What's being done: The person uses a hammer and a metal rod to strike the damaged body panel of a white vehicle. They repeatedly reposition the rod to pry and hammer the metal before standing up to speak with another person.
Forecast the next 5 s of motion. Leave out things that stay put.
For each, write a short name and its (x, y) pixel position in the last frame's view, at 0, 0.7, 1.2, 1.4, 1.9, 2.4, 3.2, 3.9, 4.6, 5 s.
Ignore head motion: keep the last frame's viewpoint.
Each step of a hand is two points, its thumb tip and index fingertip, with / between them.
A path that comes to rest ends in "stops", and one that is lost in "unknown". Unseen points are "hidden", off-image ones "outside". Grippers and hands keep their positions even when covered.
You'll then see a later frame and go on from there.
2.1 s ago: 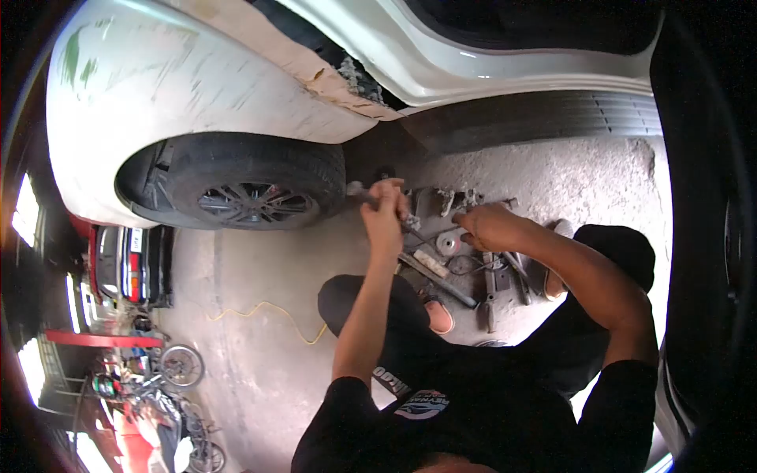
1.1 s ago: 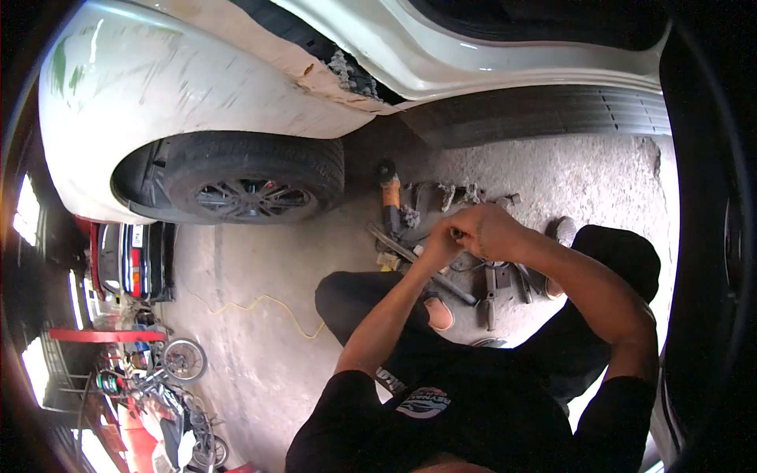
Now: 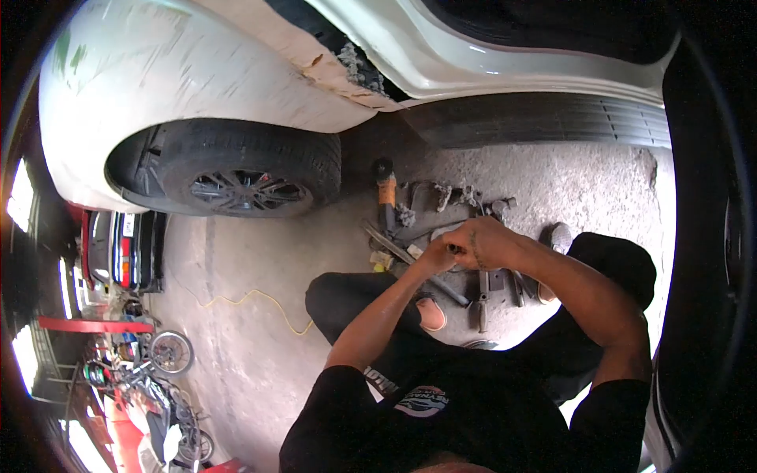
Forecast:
long dark metal rod: (454, 250) (466, 218) (456, 206) (456, 211) (468, 213) (472, 214) (481, 213) (486, 215) (484, 233) (473, 247)
left hand: (465, 250)/(467, 239) (457, 236)/(452, 222) (370, 229)/(374, 203) (267, 418)/(273, 409) outside (393, 185)/(406, 154) (420, 70)/(387, 67) (403, 59)/(397, 63) (455, 102)/(447, 79) (424, 75)/(406, 29)
right hand: (459, 257)/(452, 242) (474, 209)/(478, 198) (454, 215)/(458, 204) (451, 217)/(456, 208) (463, 220)/(468, 210) (468, 219)/(471, 209) (479, 220)/(482, 211) (483, 221)/(485, 209) (477, 244)/(478, 230) (474, 257)/(474, 241)

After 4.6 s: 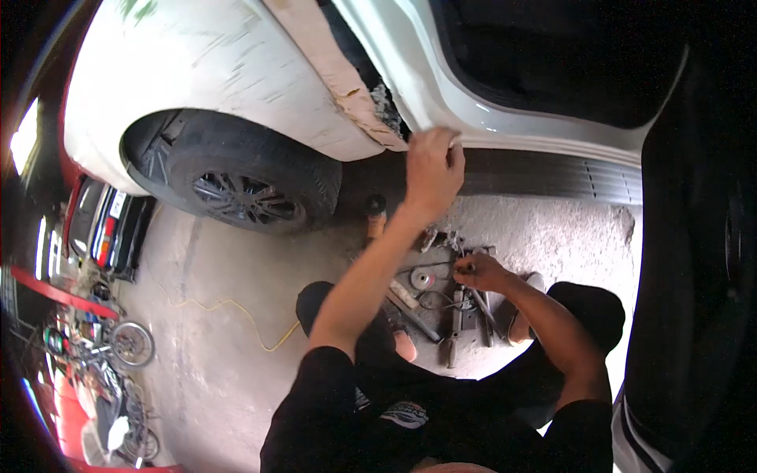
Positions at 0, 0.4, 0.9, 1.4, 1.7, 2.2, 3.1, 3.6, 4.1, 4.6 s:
long dark metal rod: (464, 270) (453, 281) (457, 281) (454, 275) (459, 279) (469, 269) (448, 262) (462, 266) (461, 283) (459, 295)
left hand: (459, 149)/(455, 129) (435, 124)/(429, 82) (441, 181)/(443, 149) (465, 221)/(469, 200) (418, 172)/(445, 176) (344, 241)/(340, 230) (340, 246)/(336, 238) (347, 235)/(349, 240) (363, 234)/(362, 227) (368, 230)/(366, 223)
right hand: (457, 278)/(459, 266) (453, 289)/(454, 276) (457, 288)/(456, 274) (457, 281)/(458, 270) (457, 286)/(453, 276) (455, 273)/(455, 267) (435, 266)/(437, 263) (452, 273)/(453, 266) (463, 285)/(455, 273) (462, 293)/(456, 283)

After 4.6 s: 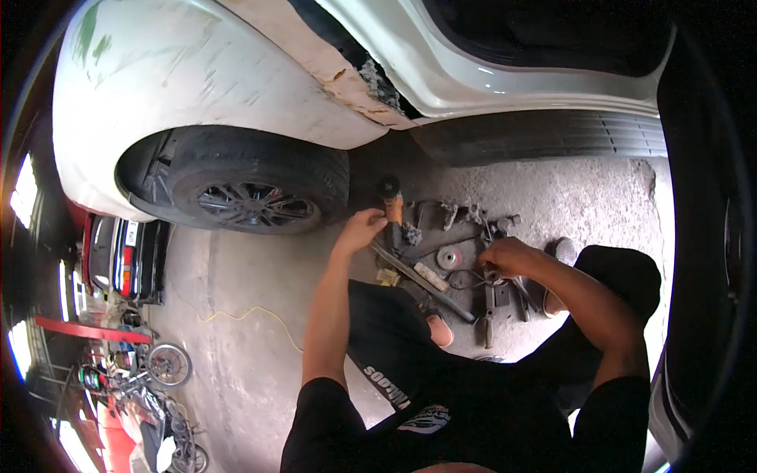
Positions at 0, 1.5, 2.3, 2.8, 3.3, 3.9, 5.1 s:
long dark metal rod: (490, 274) (484, 254) (495, 243) (488, 247) (495, 247) (490, 250) (484, 250)
right hand: (492, 271)/(485, 261) (489, 254)/(475, 245) (488, 252)/(485, 244) (482, 255)/(480, 245) (487, 253)/(483, 244) (487, 257)/(484, 249) (480, 258)/(481, 249)

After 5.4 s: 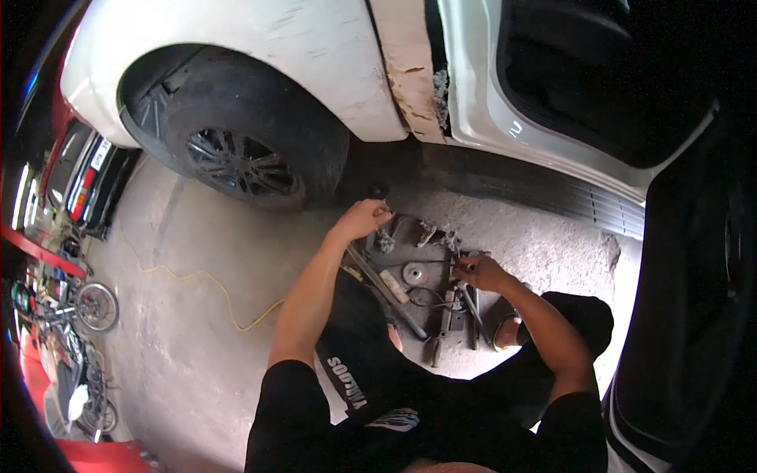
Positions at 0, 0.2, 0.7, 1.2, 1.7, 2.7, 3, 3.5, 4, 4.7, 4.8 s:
long dark metal rod: (465, 267) (460, 287) (438, 246) (426, 237) (416, 214) (305, 40) (15, 222) outside outside outside outside
ball-peen hammer: (471, 307) (471, 307) (471, 307) (470, 300) (508, 254) outside (411, 470) outside outside outside outside
left hand: (389, 212)/(386, 207) (386, 213)/(384, 209) (433, 266)/(443, 243) (438, 239)/(442, 231) (433, 217)/(434, 215) (289, 47)/(285, 68) (26, 190)/(39, 140) (74, 408)/(122, 412) (47, 332)/(65, 341) unknown
right hand: (458, 273)/(459, 265) (457, 291)/(454, 281) (437, 253)/(443, 250) (474, 314)/(482, 308) (514, 262)/(517, 270) outside (370, 405)/(301, 373) outside outside outside outside

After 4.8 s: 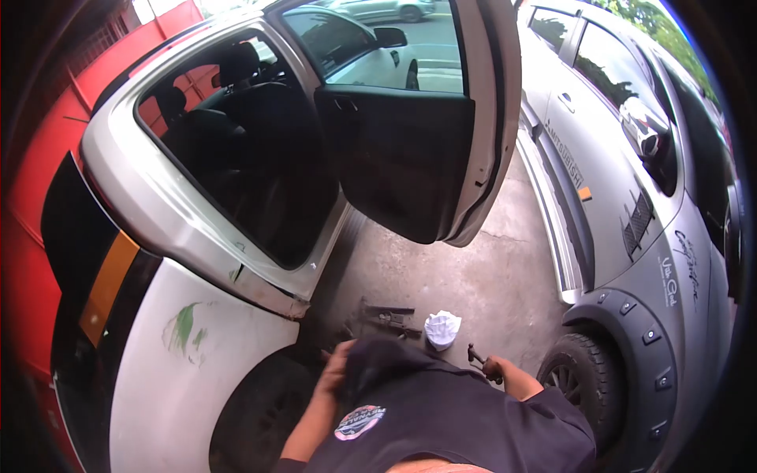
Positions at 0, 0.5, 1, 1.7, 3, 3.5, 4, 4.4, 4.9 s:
long dark metal rod: (484, 368) (486, 377) (488, 386) (480, 380) (479, 375) (479, 375) (478, 371) (472, 379) (446, 366)
ball-peen hammer: (480, 359) (486, 365) (483, 377) (473, 370) (474, 365) (474, 366) (471, 362) (464, 370) (439, 353)
left hand: (361, 352)/(368, 338) (478, 399)/(496, 382) (457, 445)/(504, 411) (451, 461)/(471, 454) (468, 380)/(457, 419) (436, 395)/(416, 424) (300, 438)/(306, 460) outside (375, 375)/(374, 363)
right hand: (486, 367)/(486, 371) (496, 378)/(496, 382) (490, 385)/(489, 386) (479, 385)/(480, 386) (480, 376)/(481, 379) (480, 375)/(481, 377) (479, 370)/(479, 373) (473, 378)/(473, 378) (449, 364)/(449, 365)

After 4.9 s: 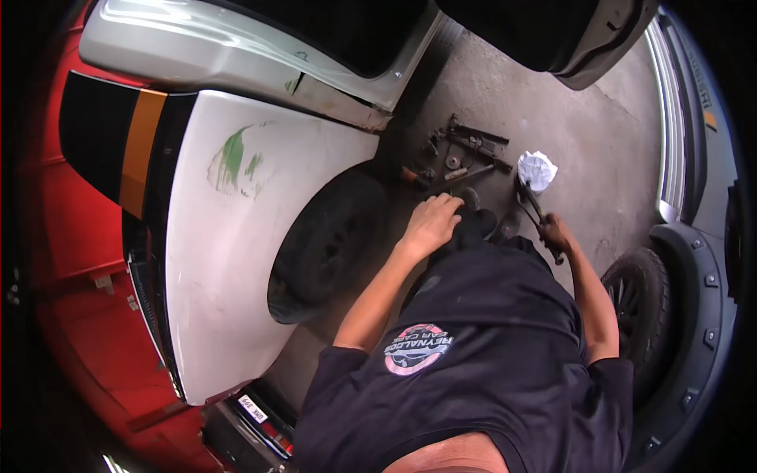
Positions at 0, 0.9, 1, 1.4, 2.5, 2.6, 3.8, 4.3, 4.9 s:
long dark metal rod: (538, 225) (394, 143) (400, 138) (405, 110) (376, 121) (378, 123) (379, 125) (368, 119) (367, 112)
ball-peen hammer: (535, 206) (426, 149) (438, 138) (431, 97) (377, 102) (379, 99) (397, 105) (388, 163) (382, 202)
left hand: (461, 217)/(462, 201) (400, 138)/(406, 140) (405, 132)/(412, 136) (404, 105)/(411, 108) (372, 109)/(379, 110) (376, 111)/(382, 114) (393, 125)/(385, 120) (386, 115)/(370, 117) (382, 99)/(372, 108)
right hand: (542, 224)/(542, 224) (427, 181)/(433, 173) (437, 171)/(444, 162) (441, 121)/(446, 113) (374, 124)/(378, 120) (375, 122)/(378, 117) (396, 127)/(404, 126) (379, 173)/(385, 168) (372, 169)/(378, 163)

